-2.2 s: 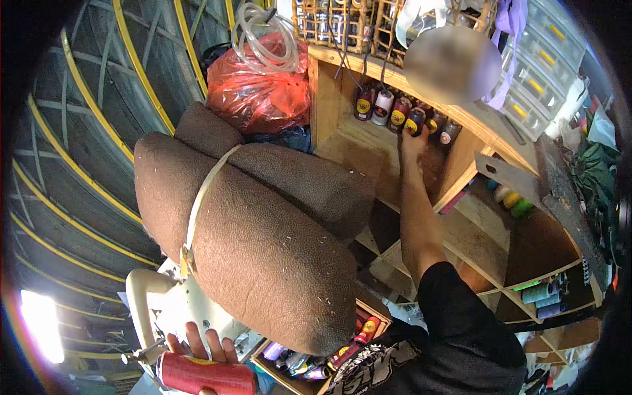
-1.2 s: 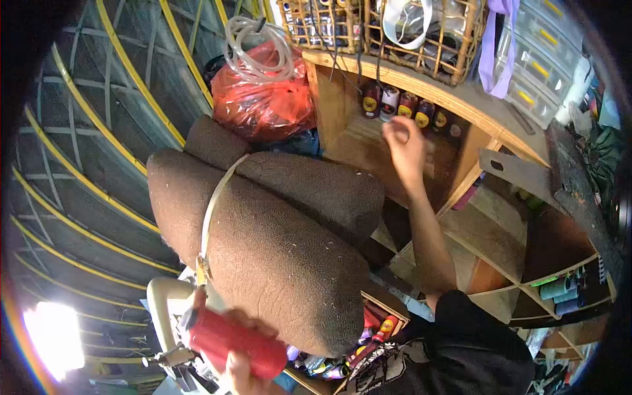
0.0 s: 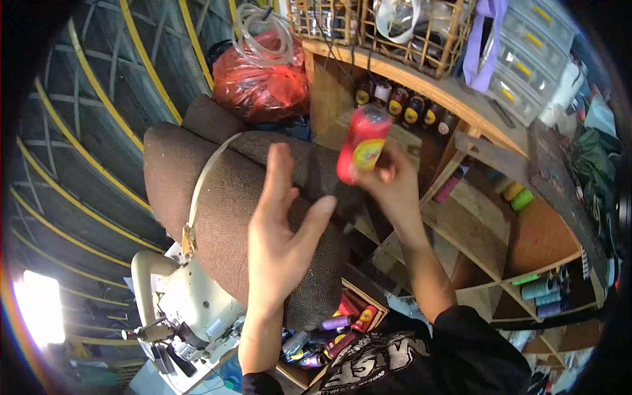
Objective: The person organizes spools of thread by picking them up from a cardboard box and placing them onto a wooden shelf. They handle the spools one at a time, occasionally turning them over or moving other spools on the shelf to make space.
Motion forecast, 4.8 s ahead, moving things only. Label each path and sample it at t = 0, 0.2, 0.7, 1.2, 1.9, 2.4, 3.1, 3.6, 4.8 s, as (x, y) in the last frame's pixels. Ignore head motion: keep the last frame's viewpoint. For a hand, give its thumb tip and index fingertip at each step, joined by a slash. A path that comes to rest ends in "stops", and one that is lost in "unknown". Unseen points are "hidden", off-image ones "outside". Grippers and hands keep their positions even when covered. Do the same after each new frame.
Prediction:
red thread spool with yellow star label: (363, 146) (421, 120) (429, 119) stops
lavender thread spool with white label: hidden hidden hidden hidden (274, 331) (279, 326) (342, 346) (419, 205) (445, 125)
charcoal thread spool with white label: hidden hidden hidden hidden (307, 337) (340, 333) (402, 296) (435, 255) (418, 256)
left hand: (328, 204)/(274, 150) (254, 246)/(194, 189) (181, 282)/(152, 253) (199, 337)/(201, 335) (306, 346)/(288, 337) (284, 333)/(269, 324) (348, 360)/(340, 332) (428, 220)/(406, 181) (433, 136)/(434, 136)
right hand: (353, 167)/(366, 141) (405, 127)/(427, 128) (420, 123)/(436, 125) (392, 153)/(397, 141) (332, 326)/(328, 318) (352, 329)/(332, 315) (421, 303)/(420, 287) (441, 265)/(443, 241) (424, 266)/(421, 244)

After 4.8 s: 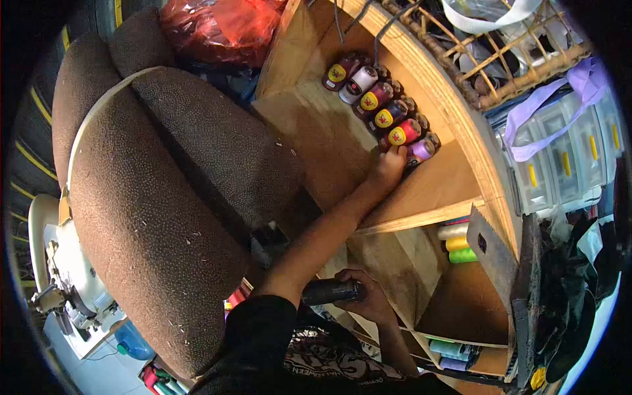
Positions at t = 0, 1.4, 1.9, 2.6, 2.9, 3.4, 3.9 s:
charcoal thread spool with white label: (332, 291) (392, 200) (414, 155) (408, 162) stops
red thread spool with blue label: (235, 298) (235, 298) (235, 298) (235, 298) (239, 302) (248, 310) (262, 322)
left hand: (401, 154)/(401, 154) (388, 222)/(384, 179) (406, 174)/(396, 144) (386, 166)/(393, 149) (332, 244)/(335, 223) (213, 334)/(212, 324) (196, 303)/(193, 287)
right hand: (336, 304)/(341, 279) (404, 302)/(406, 295) (403, 296)/(404, 287) (391, 294)/(390, 285) (320, 316)/(314, 313) (228, 295)/(225, 279) (278, 325)/(274, 308)

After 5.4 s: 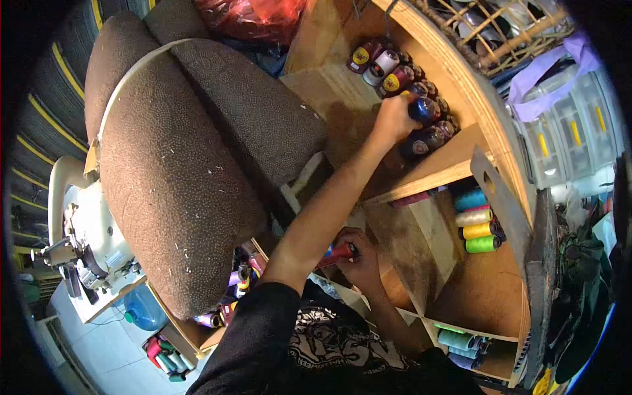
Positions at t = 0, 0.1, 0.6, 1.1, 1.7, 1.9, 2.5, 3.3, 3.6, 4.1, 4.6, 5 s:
blue thread spool with blue label: (422, 110) (423, 112) (412, 121) stops
red thread spool with blue label: (336, 255) (338, 254) (349, 251) (394, 183) (400, 87) (400, 99) stops
maroon thread spool with yellow star label: hidden hidden hidden hidden hidden hidden hidden hidden (261, 289) (348, 217) (380, 70) (382, 84)
navy thread spool with yellow star label: hidden hidden hidden hidden hidden hidden hidden (213, 303) (209, 280) (225, 330) (172, 268) (127, 256)
left hand: (421, 128)/(414, 99) (420, 128)/(415, 102) (384, 145)/(385, 124) (371, 206)/(371, 156) (403, 108)/(393, 87) (397, 118)/(390, 97) (317, 259)/(327, 234) (205, 310)/(202, 302) (222, 296)/(206, 285) (206, 352)/(204, 313) (115, 333)/(119, 243) (86, 304)/(93, 243)
right hand: (338, 258)/(340, 245) (340, 259)/(341, 244) (359, 258)/(361, 246) (402, 248)/(411, 234) (408, 258)/(410, 251) (404, 254)/(405, 245) (315, 284)/(309, 277) (258, 273)/(252, 260) (267, 303)/(262, 273) (361, 241)/(387, 194) (382, 65)/(401, 53) (389, 76)/(396, 68)

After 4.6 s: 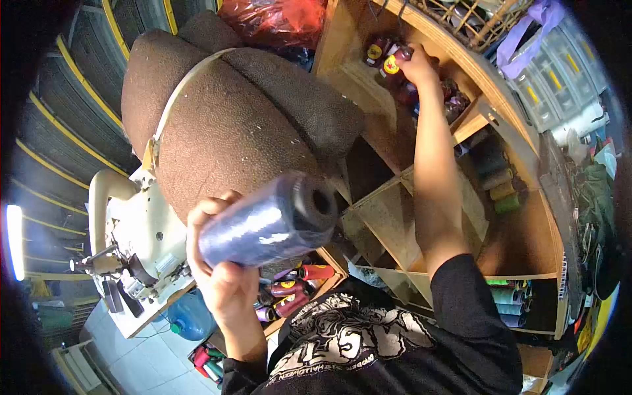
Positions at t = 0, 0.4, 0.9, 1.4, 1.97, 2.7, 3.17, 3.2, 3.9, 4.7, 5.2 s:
navy thread spool with yellow star label: (267, 222) (207, 228) (225, 148) (274, 144) (379, 55) (380, 62) stops
bright red thread spool with yellow label: (317, 272) (317, 272) (317, 272) (317, 272) (317, 272) (317, 272) (317, 272) (317, 272) (317, 272) (307, 274) (386, 216)
left hand: (223, 273)/(215, 202) (168, 270)/(171, 218) (227, 182)/(179, 147) (277, 193)/(225, 120) (238, 174)/(181, 127) (166, 257)/(161, 253) (203, 309)/(198, 305) (205, 311)/(200, 307) (221, 312)/(214, 308) (271, 264)/(265, 254) (269, 260)/(262, 243)
right hand: (396, 57)/(409, 45) (400, 65)/(405, 58) (340, 57)/(307, 57) (323, 146)/(296, 89) (384, 52)/(386, 35) (397, 45)/(402, 37) (385, 49)/(395, 44) (385, 50)/(394, 44) (384, 32)/(394, 29) (309, 280)/(310, 268) (409, 226)/(392, 201)

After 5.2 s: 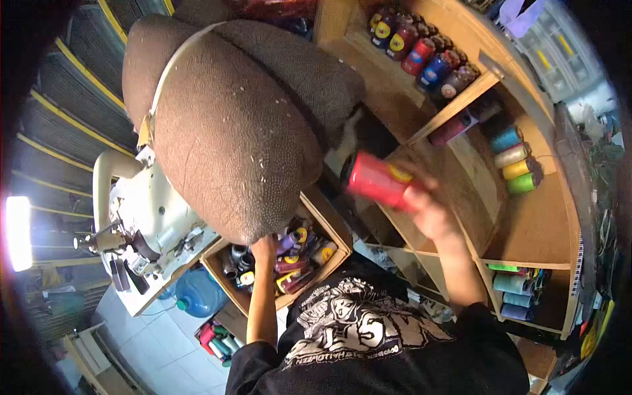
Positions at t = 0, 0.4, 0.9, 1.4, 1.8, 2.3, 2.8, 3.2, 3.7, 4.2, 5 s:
bright red thread spool with yellow label: (383, 183) (382, 25) (366, 23) stops
gray thread spool with white label: hidden (298, 263) (335, 242) (354, 199) (396, 99) (352, 29) stops
burgundy thread spool with white label: (295, 279) (295, 279) (295, 279) (295, 279) (295, 279) (295, 279) (295, 279) (295, 279) (282, 274) (308, 264) (360, 250)
black thread spool with yellow star label: hidden hidden hidden hidden hidden hidden (243, 276) (253, 276) (232, 300) (265, 305) (316, 275)
left hand: (271, 233)/(264, 216) (310, 282)/(292, 248) (340, 260)/(328, 224) (368, 215)/(336, 182) (386, 191)/(341, 138) (356, 213)/(322, 174) (310, 266)/(303, 256) (259, 276)/(257, 268) (221, 300)/(210, 286) (280, 296)/(265, 272) (337, 264)/(341, 236)
right hand: (408, 193)/(391, 167) (388, 23)/(405, 8) (373, 13)/(376, 7) (364, 62)/(367, 61) (403, 93)/(420, 80) (343, 19)/(363, 15) (360, 63)/(359, 69) (293, 234)/(294, 229) (292, 279)/(283, 266) (309, 250)/(296, 262) (365, 223)/(356, 248)

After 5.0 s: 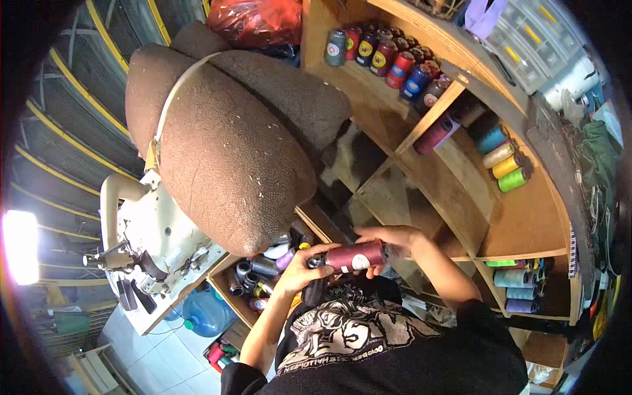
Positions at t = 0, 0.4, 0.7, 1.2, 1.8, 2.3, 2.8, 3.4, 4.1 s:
burgundy thread spool with white label: (355, 257) (368, 183) (353, 52) (324, 54) stops
black thread spool with yellow star label: (315, 281) (321, 267) (321, 270) (306, 265) (347, 194) (368, 161) (366, 46) (357, 52) (357, 52)
left hand: (335, 272)/(338, 246) (334, 245)/(330, 220) (338, 255)/(334, 232) (321, 249)/(316, 229) (354, 192)/(323, 164) (361, 194)/(344, 165) (362, 224)/(335, 192) (313, 257)/(304, 236) (283, 286)/(278, 280)
right hand: (358, 231)/(353, 256) (381, 187)/(385, 156) (358, 46)/(377, 30) (317, 48)/(328, 33) (352, 223)/(353, 185) (372, 177)/(369, 158) (357, 51)/(379, 48) (358, 67)/(371, 57) (327, 266)/(323, 263)

